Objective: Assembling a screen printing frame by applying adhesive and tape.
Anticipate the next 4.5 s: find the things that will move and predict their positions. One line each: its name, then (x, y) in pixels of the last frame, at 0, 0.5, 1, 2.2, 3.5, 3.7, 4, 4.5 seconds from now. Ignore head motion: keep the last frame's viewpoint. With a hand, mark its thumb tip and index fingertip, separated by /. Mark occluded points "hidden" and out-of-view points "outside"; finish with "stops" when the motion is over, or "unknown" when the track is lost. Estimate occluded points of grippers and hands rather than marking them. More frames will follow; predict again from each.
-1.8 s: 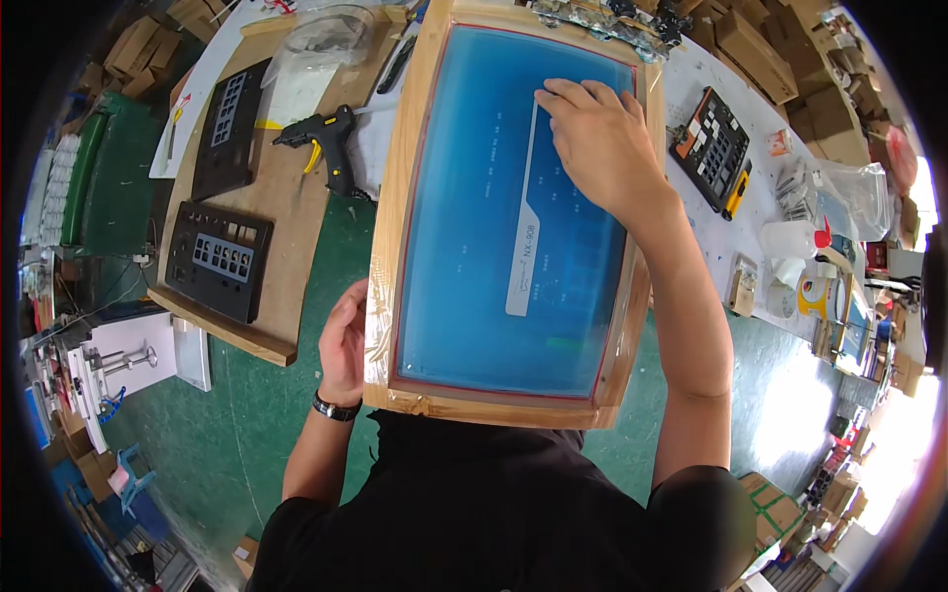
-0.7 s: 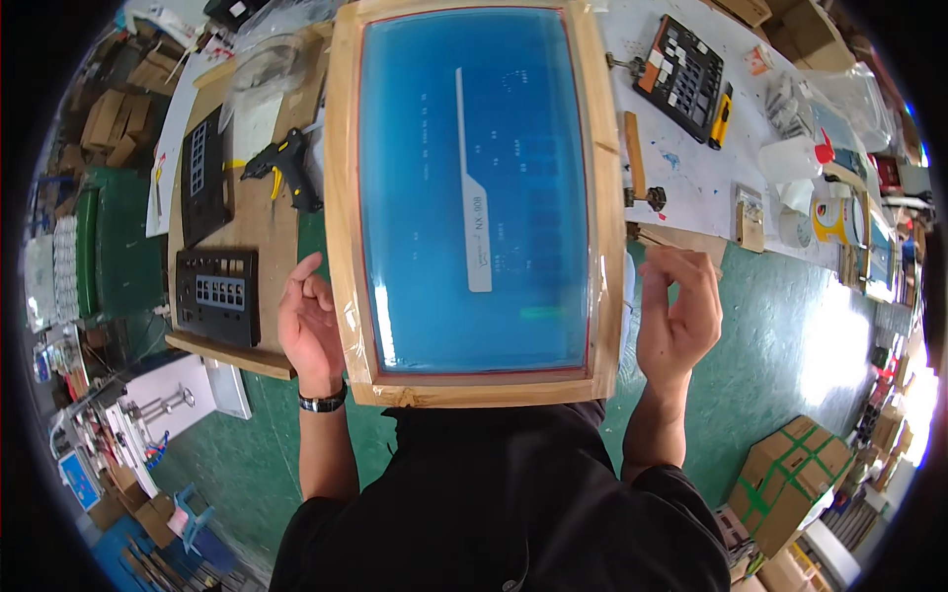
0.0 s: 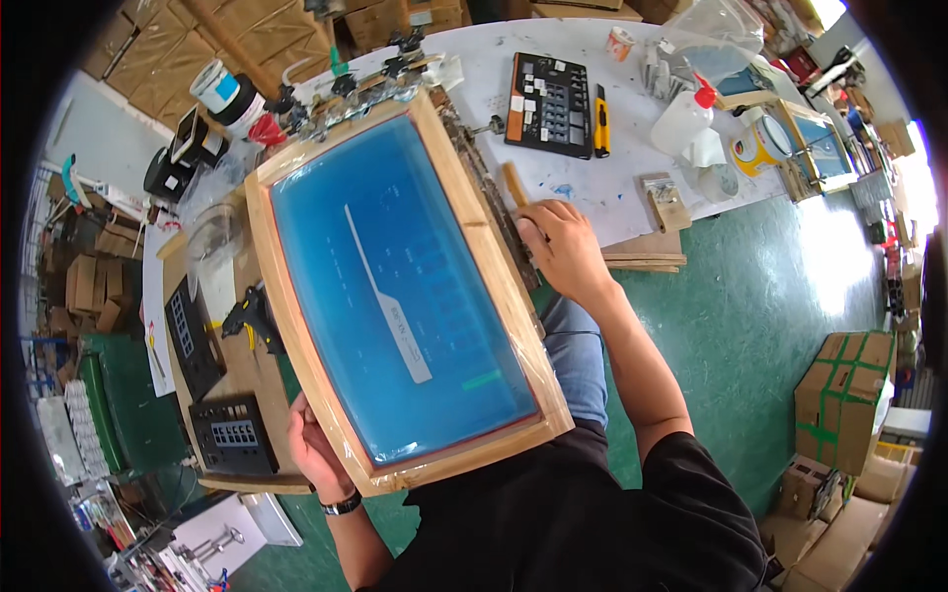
roll of clear packing tape: (718, 182) (718, 182) (718, 182) (717, 182) (410, 403) (405, 401) (384, 419) (390, 403)
left hand: (294, 414)/(309, 386) (276, 418)/(288, 409) (294, 401)/(307, 406) (267, 411)/(281, 415) (382, 411)/(391, 385) (388, 409)/(391, 393) (353, 420)/(352, 415) (379, 408)/(373, 406)
right hand: (528, 226)/(523, 208) (539, 205)/(528, 189) (562, 214)/(534, 189) (725, 195)/(730, 180) (456, 379)/(439, 369) (451, 396)/(420, 371) (433, 416)/(386, 366) (440, 417)/(384, 375)

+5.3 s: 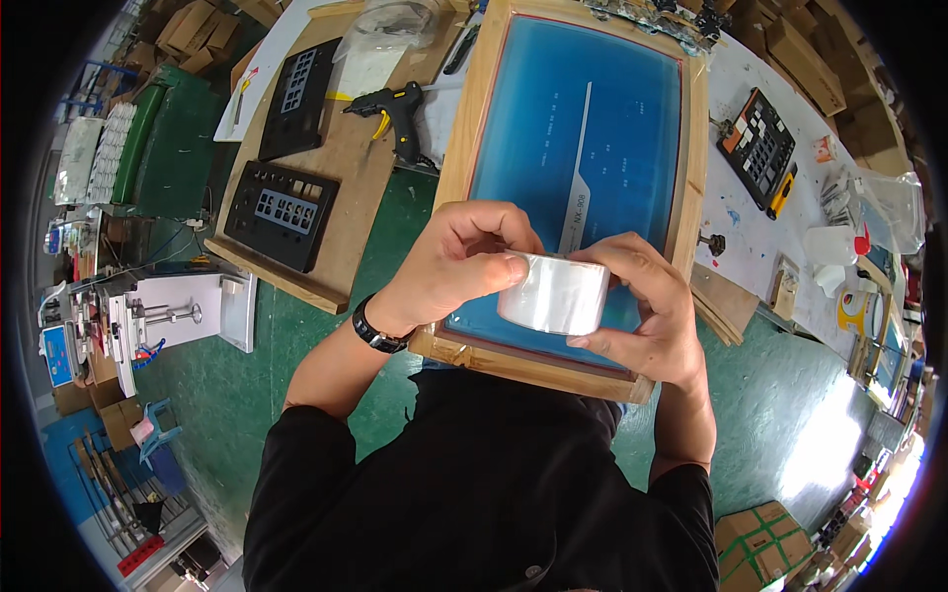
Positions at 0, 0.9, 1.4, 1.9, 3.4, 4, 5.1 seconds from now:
roll of clear packing tape: (552, 293) (567, 272) (575, 281) (579, 286) (740, 417) (738, 428) (738, 341)
left hand: (521, 274)/(518, 271) (525, 299)/(533, 257) (516, 322)/(517, 298) (551, 316)/(551, 243) (121, 385)/(128, 366) (126, 383)/(132, 359) (167, 360)/(189, 332)
right hand: (572, 345)/(575, 267) (565, 316)/(582, 288) (575, 322)/(580, 296) (554, 324)/(585, 295) (668, 507)/(709, 481) (677, 516)/(715, 500) (725, 377)/(747, 323)

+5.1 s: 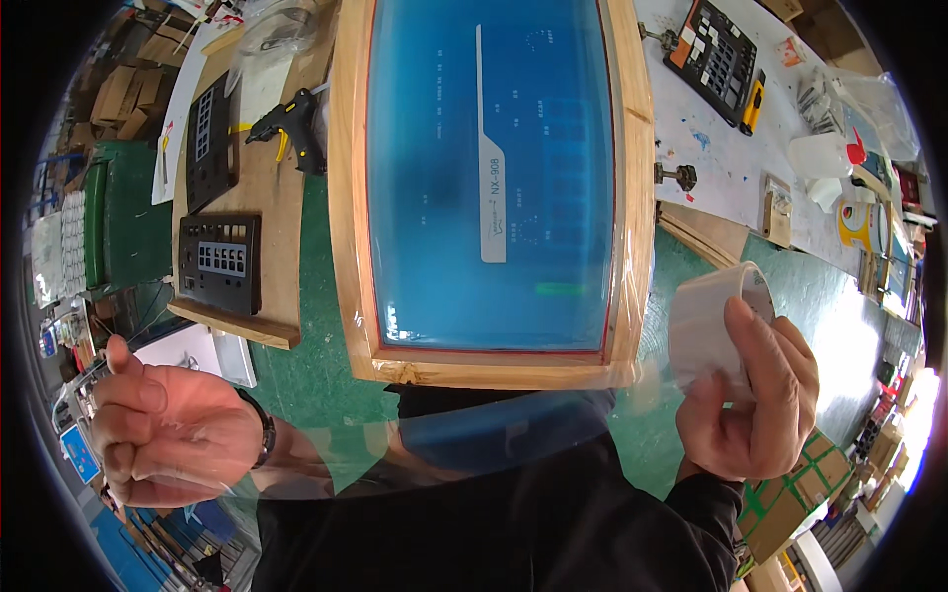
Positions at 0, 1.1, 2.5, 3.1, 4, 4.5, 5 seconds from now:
roll of clear packing tape: (720, 329) (776, 413) (749, 175) stops
strip of clear tape: hidden hidden (473, 529) (486, 229) (486, 228) (489, 236) (492, 228)
left hand: (124, 467)/(126, 444) (180, 570)/(166, 562) (164, 396)/(152, 351) (481, 174)/(473, 142) unknown
right hand: (712, 362)/(732, 298) (770, 484)/(771, 478) (504, 534)/(550, 527) (497, 391)/(470, 308) (517, 358)/(470, 308) (513, 356)/(464, 318) (488, 404)/(454, 368)

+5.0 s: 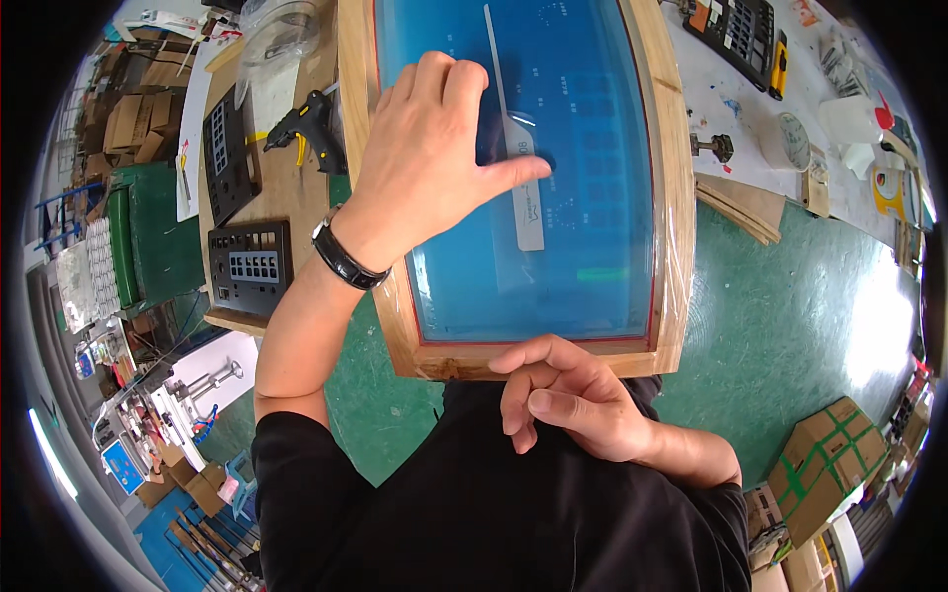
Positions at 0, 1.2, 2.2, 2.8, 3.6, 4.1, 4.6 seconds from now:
roll of clear packing tape: (784, 141) (785, 135) (598, 238) (513, 359) (790, 484) (836, 267) (775, 143)
strip of clear tape: hidden hidden hidden hidden hidden (455, 558) (395, 568)
left hand: (524, 160)/(480, 87) (532, 291)/(489, 230) (540, 254)/(587, 235) (447, 235)/(423, 229) (212, 571)/(209, 560) (216, 578)/(217, 582) (184, 528)/(139, 530)
right hand: (532, 399)/(496, 363) (779, 172)/(782, 149) (678, 284)/(656, 272) (578, 339)/(561, 306) outside (840, 284)/(840, 257) (740, 224)/(806, 147)

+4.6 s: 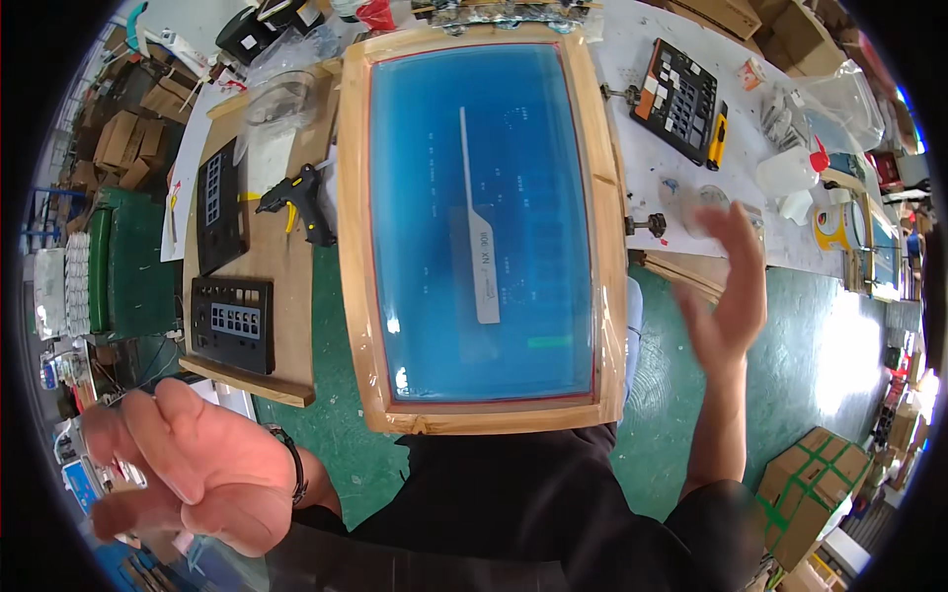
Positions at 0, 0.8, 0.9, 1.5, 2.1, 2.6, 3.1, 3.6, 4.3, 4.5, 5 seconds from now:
strip of clear tape: (385, 567) (452, 179) (450, 175) (450, 157) (458, 174) (458, 159) stops
left hand: (191, 523)/(145, 519) (452, 148)/(436, 107) (459, 149)/(445, 107) (455, 135)/(443, 101) (471, 203)/(443, 103) (466, 102)/(423, 47) (472, 165)/(465, 116) (491, 309)/(489, 248) (327, 374)/(312, 350) (377, 403)/(374, 393) (361, 368)/(344, 348)
right hand: (666, 289)/(721, 215) (450, 325)/(433, 277) (450, 297)/(433, 256) (457, 245)/(437, 223) (433, 321)/(413, 290) (470, 435)/(456, 390) (523, 441)/(508, 409) (554, 447)/(542, 422) (658, 325)/(655, 312) (663, 328)/(667, 296) (711, 342)/(720, 330)

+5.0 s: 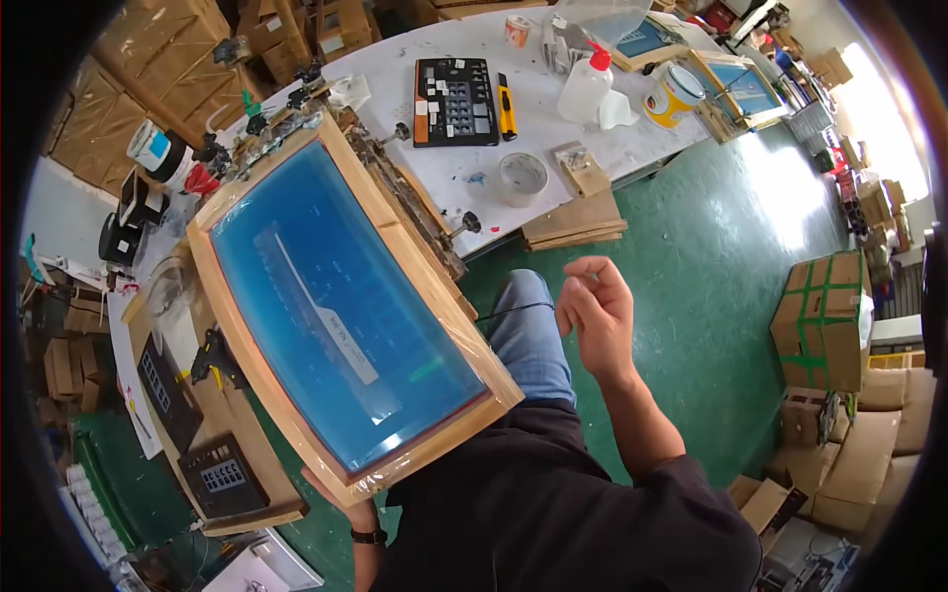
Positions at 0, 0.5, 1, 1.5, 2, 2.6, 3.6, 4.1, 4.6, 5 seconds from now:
roll of clear packing tape: (521, 178) (523, 179) (621, 144) hidden hidden (592, 149) hidden hidden hidden hidden
left hand: (335, 467)/(314, 459) (323, 475)/(312, 462) (297, 464)/(295, 453) (319, 454)/(323, 446) (335, 454)/(338, 446) (313, 456)/(326, 450) (311, 463)/(316, 453) (322, 447)/(336, 442) (375, 420)/(383, 418) (384, 389)/(384, 386)
right hand: (568, 286)/(567, 271) (533, 212)/(527, 200) (625, 180)/(622, 163) (561, 167)/(549, 152) (495, 185)/(484, 167) (496, 191)/(484, 180) (473, 184)/(459, 175) (484, 160)/(469, 153) (486, 162)/(472, 156) (482, 167)/(471, 163)

